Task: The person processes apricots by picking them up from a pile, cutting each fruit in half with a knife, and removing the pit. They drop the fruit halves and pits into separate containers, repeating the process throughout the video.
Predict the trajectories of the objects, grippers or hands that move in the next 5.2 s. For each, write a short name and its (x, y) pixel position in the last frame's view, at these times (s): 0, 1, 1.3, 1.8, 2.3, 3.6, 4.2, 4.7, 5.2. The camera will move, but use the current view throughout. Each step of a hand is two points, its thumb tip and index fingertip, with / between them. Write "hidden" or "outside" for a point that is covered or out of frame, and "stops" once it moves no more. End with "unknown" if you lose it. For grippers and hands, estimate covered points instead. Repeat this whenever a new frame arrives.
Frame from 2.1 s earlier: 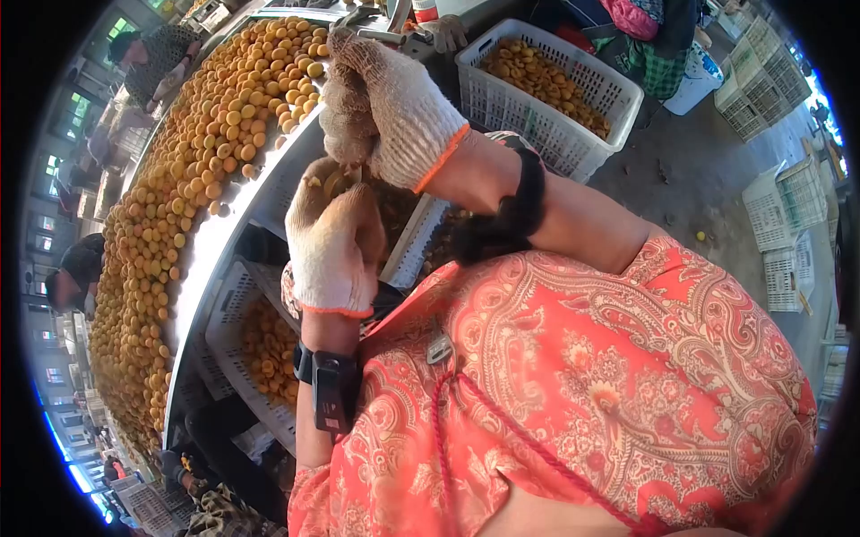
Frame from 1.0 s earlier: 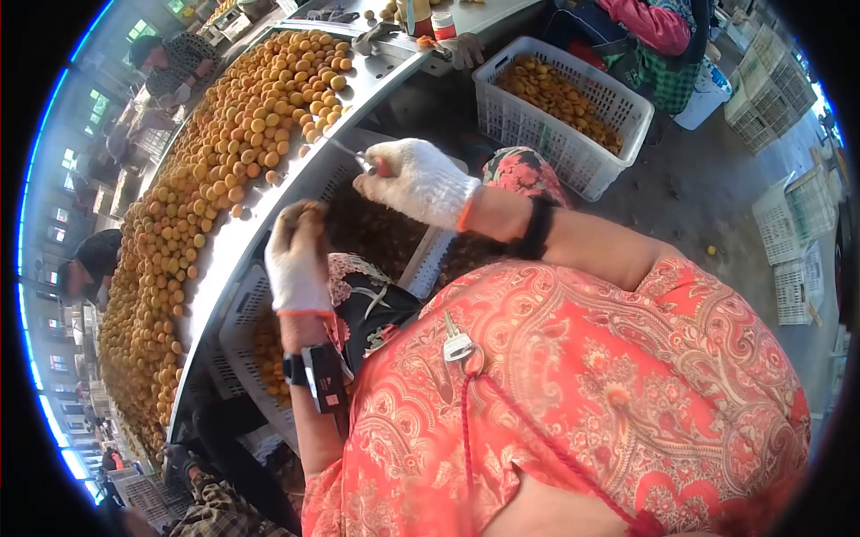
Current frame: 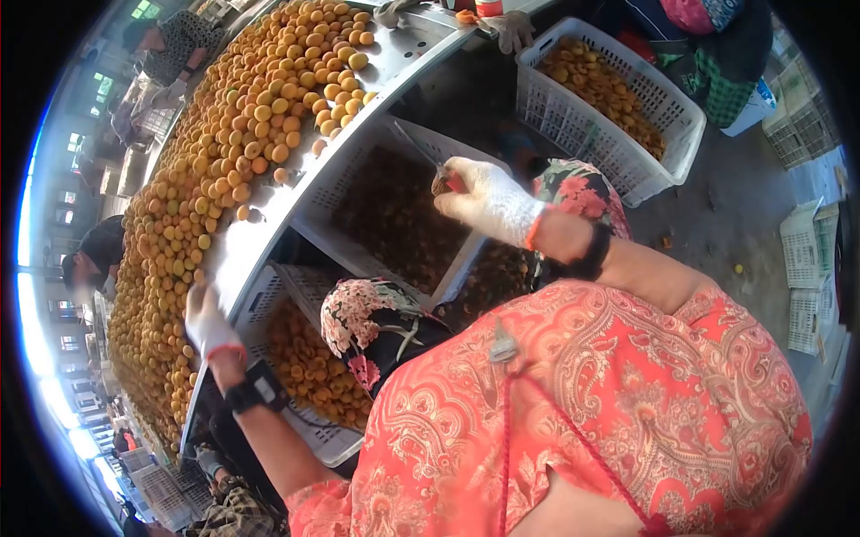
red-handled pitting knife: (442, 175) (402, 184) (388, 247) (400, 271) (414, 278) (417, 256) (436, 260) (515, 165) (533, 150)
yellow-orange apricot: hidden (299, 203) (316, 250) (341, 266) (354, 262) (386, 236) hidden hidden hidden
left hand: (210, 287)/(207, 278) (300, 209)/(298, 183) (316, 263)/(312, 226) (348, 272)/(341, 237) (354, 271)/(356, 232) (346, 244)/(386, 226) (402, 261)/(417, 245) (327, 265)/(339, 253) (296, 229)/(305, 222)
right hand: (438, 201)/(443, 191) (401, 208)/(413, 203) (392, 276)/(411, 259) (398, 310)/(417, 284) (410, 315)/(430, 293) (423, 297)/(429, 279) (429, 296)/(431, 279) (493, 199)/(494, 207) (509, 166)/(509, 176)

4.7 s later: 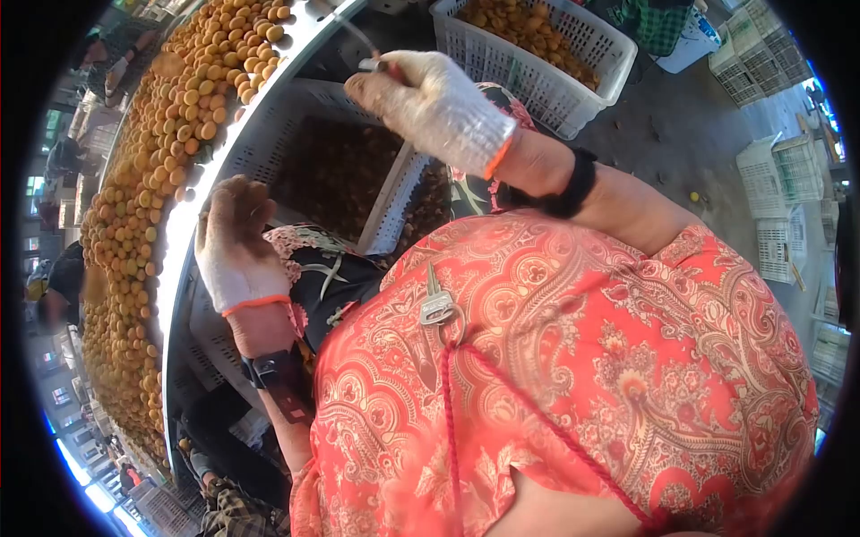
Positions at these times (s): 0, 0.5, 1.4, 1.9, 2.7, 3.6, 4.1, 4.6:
red-handled pitting knife: (371, 62) (409, 60) (424, 61) (443, 71) (402, 69) (427, 81) (415, 94) (419, 100)
yellow-orange apricot: hidden hidden hidden hidden (271, 100) (120, 405) (137, 421) (154, 449)
left hand: (223, 194)/(235, 184) (210, 181)/(218, 174) (307, 169)/(298, 156) (307, 177)/(303, 165) (274, 105)/(281, 83) (124, 407)/(115, 403) (138, 425)/(134, 419) (152, 452)/(153, 447)
right hand: (348, 91)/(363, 108) (386, 78)/(391, 90) (412, 75)/(418, 82) (436, 84)/(437, 89) (396, 82)/(405, 91) (416, 106)/(435, 115) (406, 120)/(427, 130) (408, 124)/(430, 136)

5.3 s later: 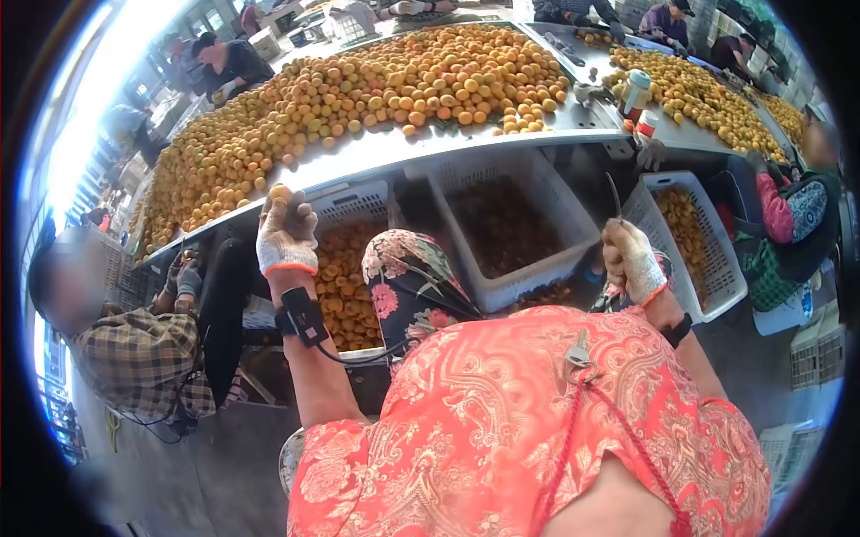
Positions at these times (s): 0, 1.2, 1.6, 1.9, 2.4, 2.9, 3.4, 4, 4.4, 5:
red-handled pitting knife: (618, 215) (577, 197) (573, 196) (557, 197) (581, 181) (556, 165) (559, 142) (546, 137) (500, 175) (524, 145)
yellow-orange apricot: (281, 195) (564, 165) (564, 163) (552, 167) (525, 173) hidden hidden hidden hidden hidden
left hand: (276, 200)/(278, 191) (568, 171)/(564, 152) (564, 164)/(566, 155) (548, 163)/(552, 167) (523, 170)/(530, 167) (540, 191)/(549, 202) (538, 165)/(560, 181) (518, 156)/(550, 177) (495, 179)/(531, 186) (494, 166)/(516, 161)
right hand: (610, 223)/(612, 236) (575, 213)/(580, 215) (571, 211)/(571, 216) (559, 217)/(564, 211) (576, 191)/(575, 199) (550, 176)/(551, 194) (545, 152)/(545, 169) (531, 143)/(530, 151) (499, 190)/(513, 183) (518, 160)/(524, 162)

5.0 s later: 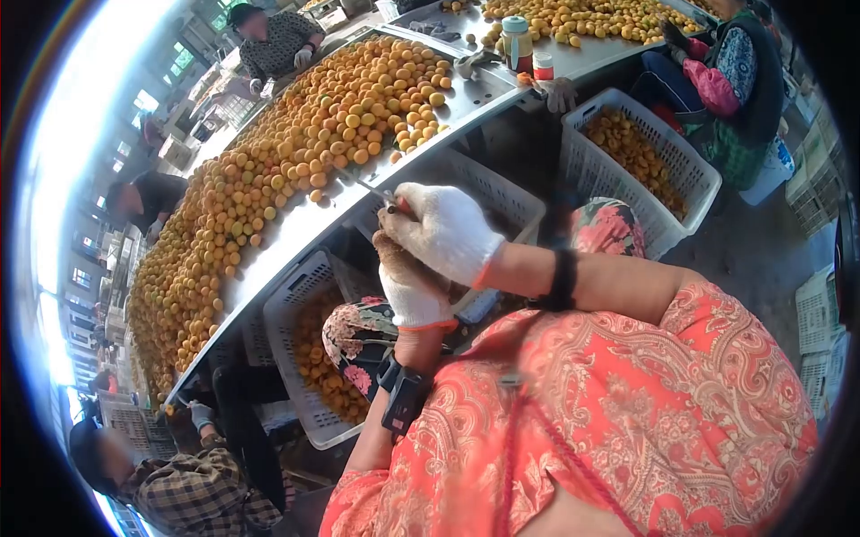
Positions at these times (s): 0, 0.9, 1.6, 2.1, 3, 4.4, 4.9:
red-handled pitting knife: (387, 197) (424, 201) (446, 245) (449, 243) (453, 241) (460, 225) (462, 228)
yellow-orange apricot: hidden (437, 246) (404, 230) (406, 229) (411, 217) (439, 207) (421, 211)
left hand: (372, 231)/(397, 207) (433, 232)/(459, 232) (411, 242)/(405, 212) (405, 240)/(411, 218) (406, 228)/(413, 207) (430, 212)/(440, 197) (396, 214)/(422, 199)
right hand: (386, 219)/(397, 213) (423, 222)/(439, 207) (457, 267)/(457, 254) (454, 265)/(462, 254) (449, 259)/(464, 251) (456, 245)/(458, 230) (461, 251)/(464, 242)

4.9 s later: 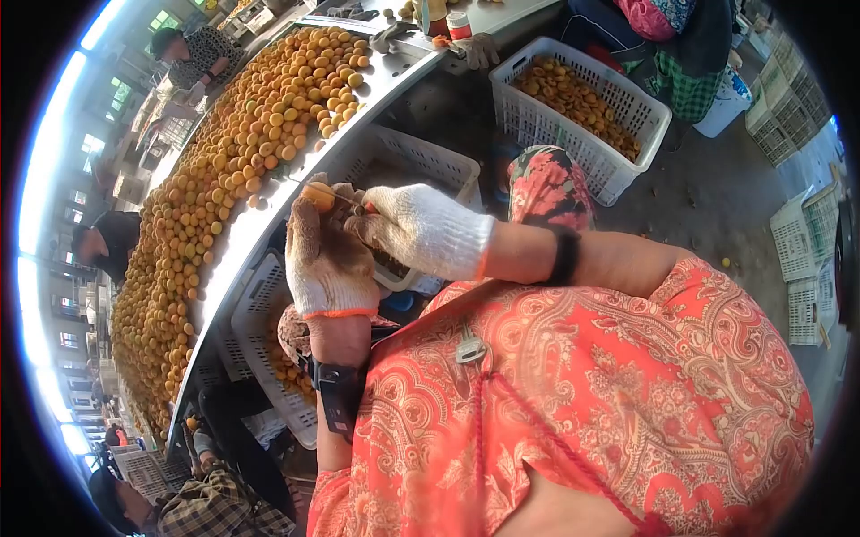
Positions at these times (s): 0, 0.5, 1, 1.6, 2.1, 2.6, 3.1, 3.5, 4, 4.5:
red-handled pitting knife: (360, 205) (360, 211) (364, 213) (313, 152) (291, 185) (290, 180) (281, 208) (310, 209) (327, 120) (335, 107)
yellow-orange apricot: (317, 197) (317, 200) (332, 194) hidden hidden hidden hidden (330, 257) (319, 235) (346, 224)
orange apricot: hidden hidden hidden hidden hidden hidden hidden hidden (333, 277) (353, 275)
left hand: (292, 207)/(317, 185) (294, 206)/(322, 189) (299, 199)/(342, 183) (320, 192)/(314, 162) (292, 219)/(319, 209) (285, 212)/(323, 199) (278, 233)/(317, 201) (305, 233)/(333, 266) (291, 229)/(330, 218) (346, 235)/(353, 229)
right hand: (361, 230)/(367, 220) (358, 236)/(368, 218) (370, 231)/(385, 214) (306, 174)/(330, 180) (285, 203)/(315, 202) (286, 199)/(315, 196) (279, 229)/(299, 220) (301, 229)/(321, 224) (277, 157)/(310, 178) (275, 138)/(302, 164)

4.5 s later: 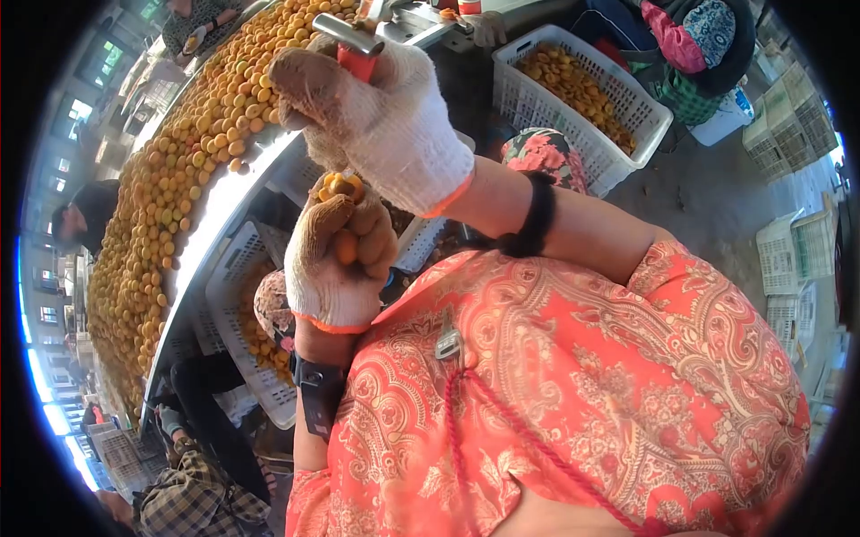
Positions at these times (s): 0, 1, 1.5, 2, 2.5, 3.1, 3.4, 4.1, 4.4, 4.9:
red-handled pitting knife: (353, 43) (382, 38) (387, 44) (420, 21) (403, 46) (417, 39) (419, 59) (403, 54) (387, 62) (399, 83)
yellow-orange apricot: (341, 188) (365, 182) (353, 178) (365, 183) (362, 190) (365, 190) (386, 191) (364, 149) (323, 171) (286, 196)
orange apricot: (345, 247) (364, 242) (365, 242) (362, 240) hidden hidden hidden hidden hidden (286, 220)
left hand: (341, 200)/(349, 194) (359, 186)/(369, 176) (371, 191)/(372, 177) (366, 185)/(369, 169) (391, 197)/(387, 182) (394, 201)/(388, 192) (383, 186)/(404, 188) (361, 142)/(372, 153) (310, 160)/(324, 162) (273, 185)/(286, 182)
right hand: (276, 69)/(302, 109) (317, 52)/(330, 102) (316, 61)/(331, 110) (334, 30)/(333, 66) (320, 56)/(329, 111) (348, 53)/(377, 99) (391, 43)/(417, 90) (373, 50)/(387, 79) (361, 62)/(377, 91) (370, 84)/(378, 101)

